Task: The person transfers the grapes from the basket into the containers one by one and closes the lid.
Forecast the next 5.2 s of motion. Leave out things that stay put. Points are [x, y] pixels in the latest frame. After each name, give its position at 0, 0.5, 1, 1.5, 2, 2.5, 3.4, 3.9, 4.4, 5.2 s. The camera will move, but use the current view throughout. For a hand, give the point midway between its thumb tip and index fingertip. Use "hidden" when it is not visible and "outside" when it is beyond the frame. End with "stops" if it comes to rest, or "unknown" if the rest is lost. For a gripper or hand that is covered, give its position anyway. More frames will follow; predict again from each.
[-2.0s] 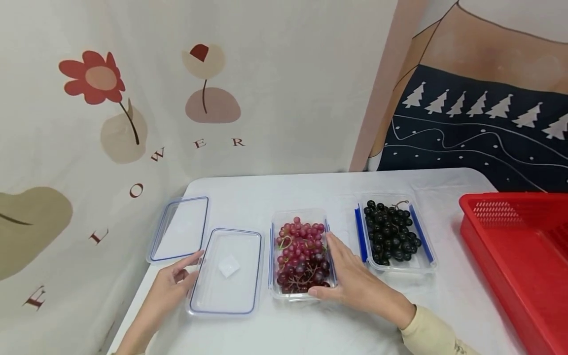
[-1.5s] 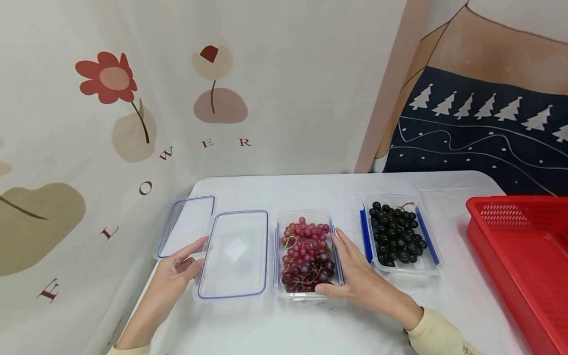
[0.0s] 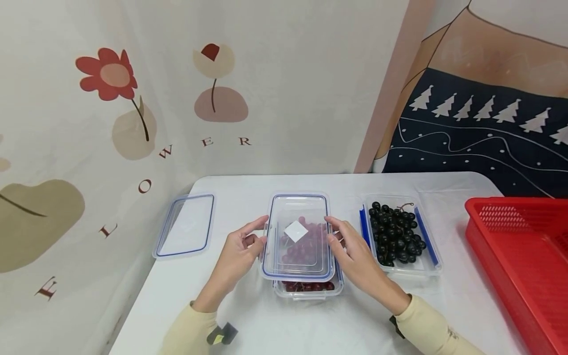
clear plastic lid with blue rim: [298, 237] [307, 217] [309, 232] [306, 243] [307, 250] stops
left hand: [259, 230] [265, 224] [265, 224] [272, 245] [273, 252] [274, 256] [265, 249] [223, 232] [177, 222] [155, 227]
right hand: [319, 228] [333, 219] [340, 229] [324, 247] [325, 252] [323, 252] [320, 246] stops

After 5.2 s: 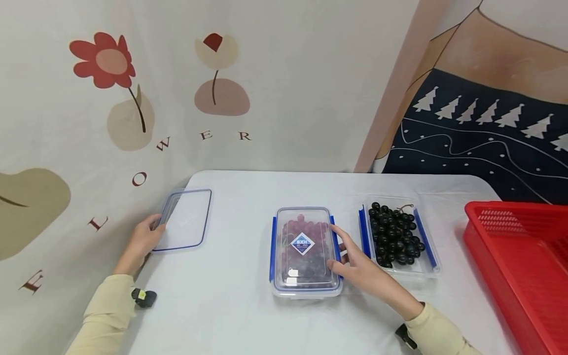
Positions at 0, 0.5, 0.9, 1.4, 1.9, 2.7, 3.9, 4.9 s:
clear plastic lid with blue rim: [182, 219] [184, 223] [193, 231] [211, 227] [234, 225] [279, 223] [341, 235] [397, 224]
left hand: [150, 221] [148, 225] [156, 229] [175, 223] [196, 219] [236, 214] [295, 221] [348, 220]
right hand: [320, 244] [321, 244] [320, 243] [320, 242] [320, 242] [334, 225] [356, 218] [418, 215]

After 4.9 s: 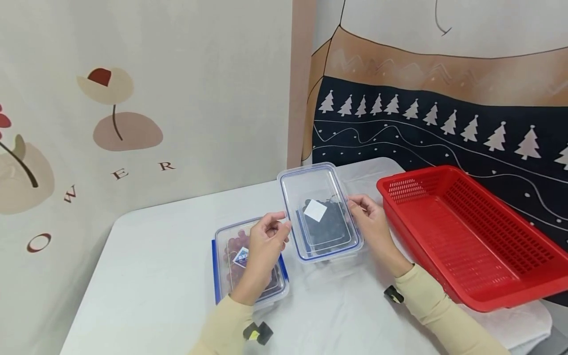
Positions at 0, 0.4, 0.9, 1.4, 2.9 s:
clear plastic lid with blue rim: [319, 212] [328, 199] [338, 190] [333, 212] hidden
left hand: [281, 221] [294, 210] [293, 204] [300, 216] unknown
right hand: [340, 201] [354, 193] [359, 194] [354, 203] unknown

